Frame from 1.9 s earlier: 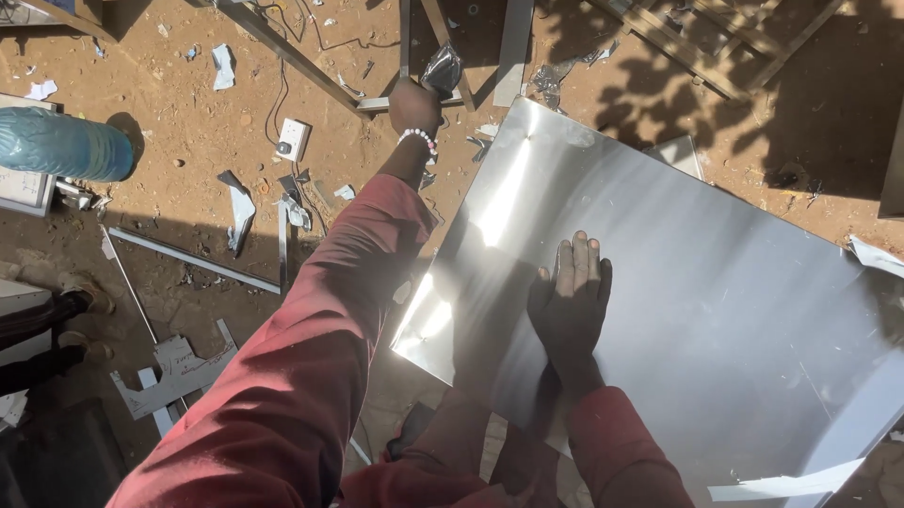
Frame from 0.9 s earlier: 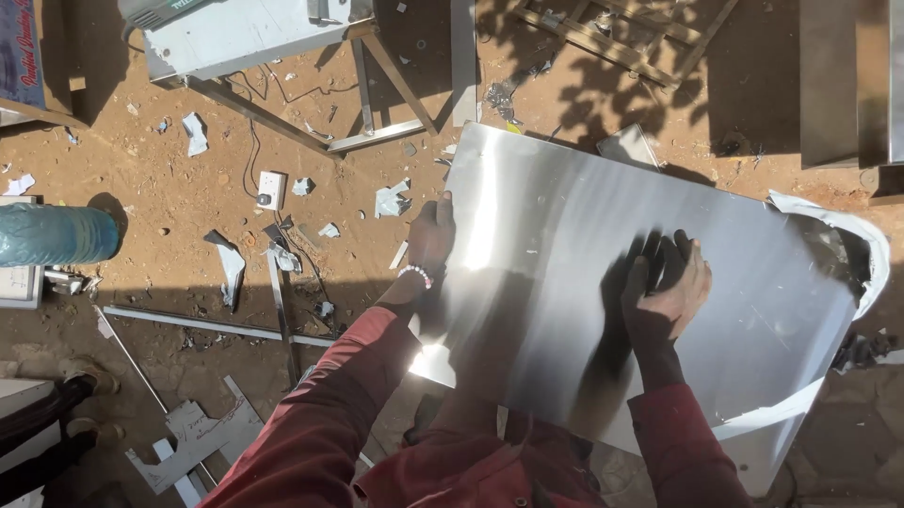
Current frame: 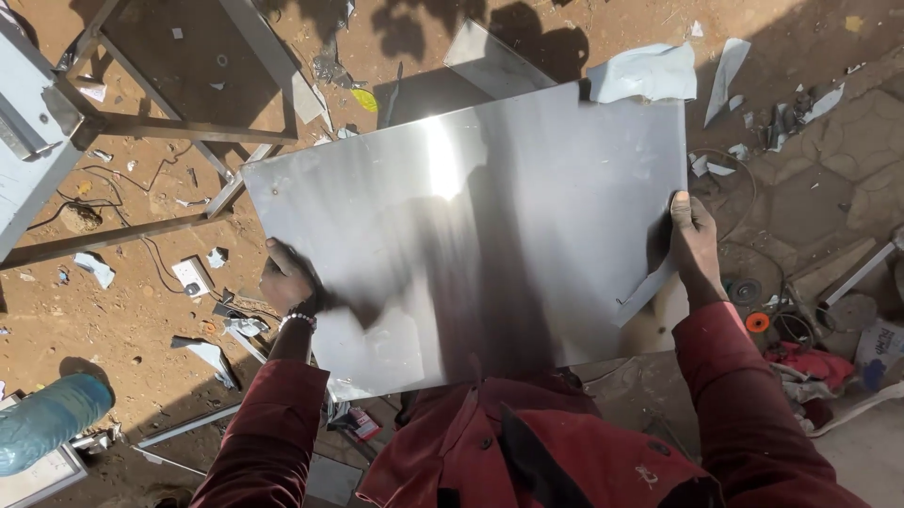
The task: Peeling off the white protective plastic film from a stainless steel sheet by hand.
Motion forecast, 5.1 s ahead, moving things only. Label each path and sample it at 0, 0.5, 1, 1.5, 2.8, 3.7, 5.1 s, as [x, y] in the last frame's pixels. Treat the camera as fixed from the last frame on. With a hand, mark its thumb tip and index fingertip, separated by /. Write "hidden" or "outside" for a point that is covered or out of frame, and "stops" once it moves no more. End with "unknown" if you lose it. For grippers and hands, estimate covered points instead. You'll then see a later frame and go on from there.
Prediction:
stainless steel sheet panel: [480, 240] [480, 241] [454, 227] [433, 248] [474, 278] [532, 232] [518, 249]
narrow white film strip: [644, 292] [644, 292] [644, 292] [644, 292] [644, 292] [665, 281] [653, 290]
left hand: [269, 243]/[296, 260] [285, 234]/[260, 233] [598, 252]/[582, 245] [559, 372]/[531, 368] [586, 346]/[580, 312] [678, 222]/[680, 209] [533, 332]/[540, 300]
right hand: [684, 191]/[675, 221] [688, 198]/[691, 196] [646, 212]/[647, 210] [624, 221]/[624, 223] [651, 246]/[654, 266] [697, 228]/[690, 216] [695, 261]/[692, 275]

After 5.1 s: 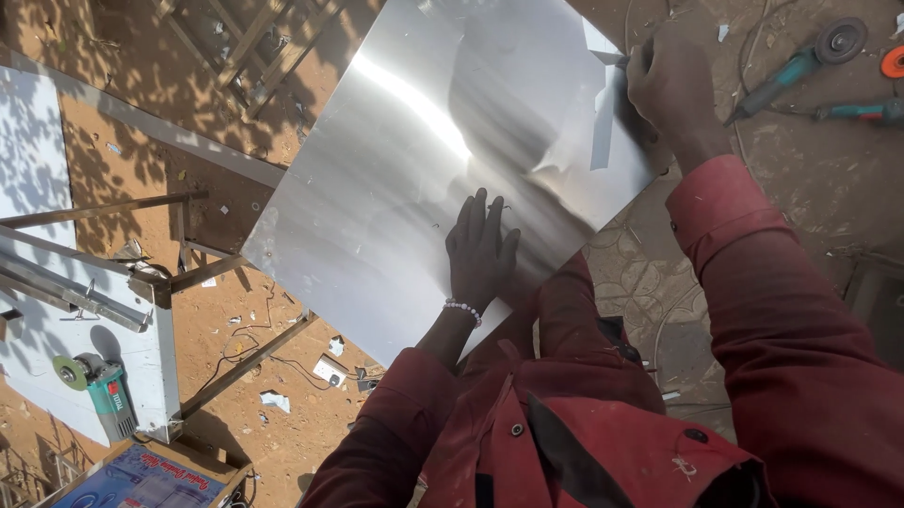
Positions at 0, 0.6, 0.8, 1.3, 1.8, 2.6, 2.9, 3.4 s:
stainless steel sheet panel: [445, 169] [466, 149] [468, 140] [480, 108] [489, 106] [478, 114] [476, 132] [491, 140]
left hand: [515, 232]/[502, 200] [507, 141]/[483, 113] [501, 69]/[477, 41] [494, 62]/[472, 28] stops
right hand: [639, 54]/[648, 69] outside outside outside/[597, 6] [589, 36]/[586, 44] [608, 85]/[596, 86] [611, 110]/[613, 106] [617, 91]/[606, 91]

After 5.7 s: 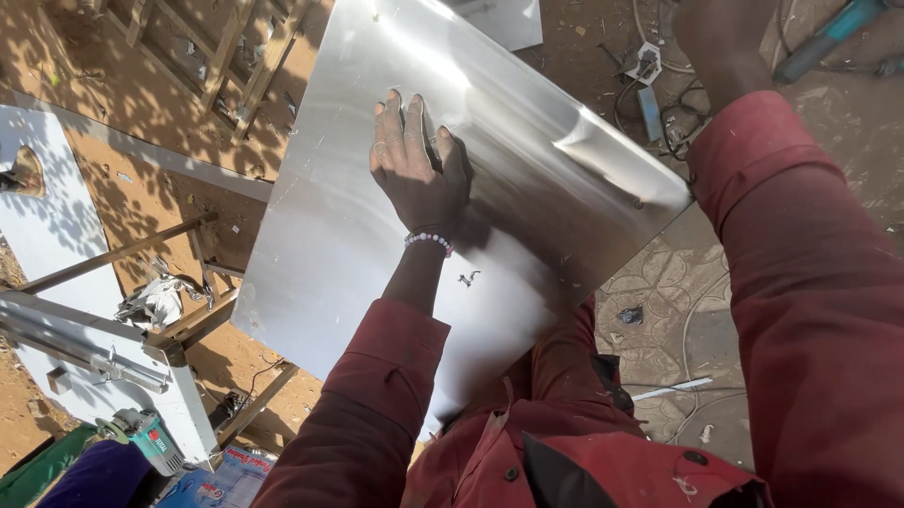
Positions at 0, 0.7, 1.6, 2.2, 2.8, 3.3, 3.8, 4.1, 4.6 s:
stainless steel sheet panel: [445, 205] [443, 180] [443, 178] [448, 182] [453, 181] [458, 183] [461, 179] stops
right hand: [701, 6]/[697, 18] [583, 99]/[582, 94] [588, 115]/[586, 105] [584, 103]/[585, 97] [581, 78]/[587, 58] [566, 93]/[565, 90] [564, 97]/[566, 91] [560, 105]/[563, 94] [568, 96]/[569, 93]

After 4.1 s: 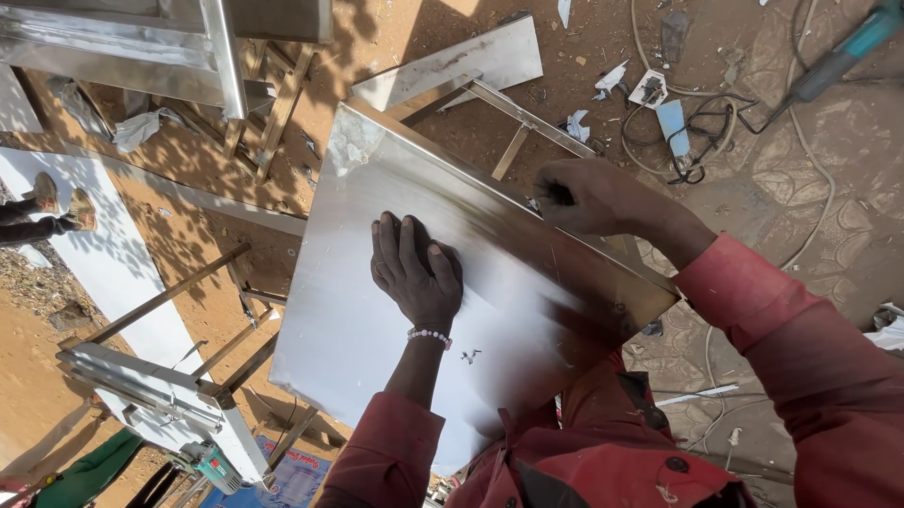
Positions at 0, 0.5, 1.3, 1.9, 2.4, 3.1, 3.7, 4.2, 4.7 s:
right hand: [541, 213]/[544, 198] [546, 212]/[548, 205] [545, 208]/[544, 202] [556, 178]/[557, 173] [545, 205]/[546, 205] [545, 204]/[547, 208] [546, 200]/[549, 205] [542, 198]/[546, 203] [547, 204]/[544, 201]

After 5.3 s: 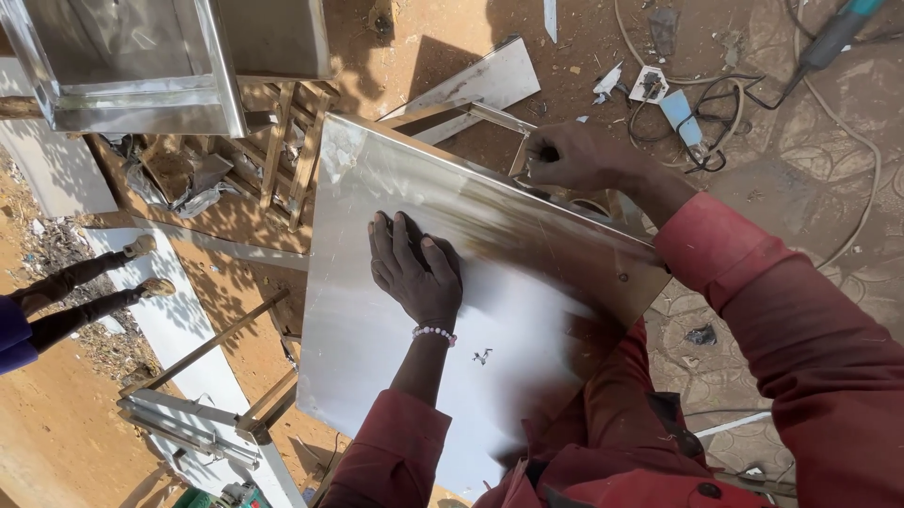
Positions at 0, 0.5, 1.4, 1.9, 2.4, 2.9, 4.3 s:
right hand: [531, 177]/[538, 166] [539, 163]/[533, 156] [546, 155]/[539, 165] [568, 145]/[546, 151] [523, 182]/[526, 187] [529, 183]/[525, 184] [529, 189]/[532, 186]

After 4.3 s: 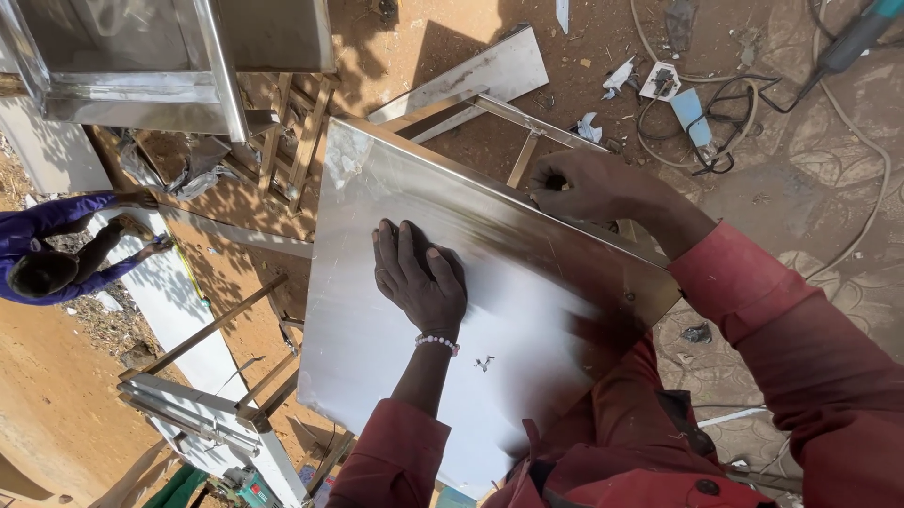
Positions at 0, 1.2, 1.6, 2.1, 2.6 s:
stainless steel sheet panel: [463, 303] [463, 306] [464, 307] [422, 318] [432, 342]
left hand: [432, 253]/[406, 227] [433, 253]/[407, 227] [435, 254]/[408, 227] [441, 254]/[405, 234] [563, 443]/[562, 419]
right hand: [537, 201]/[540, 197] [535, 198]/[534, 201] [555, 159]/[543, 120] [481, 244]/[473, 185] [464, 218]/[450, 176]

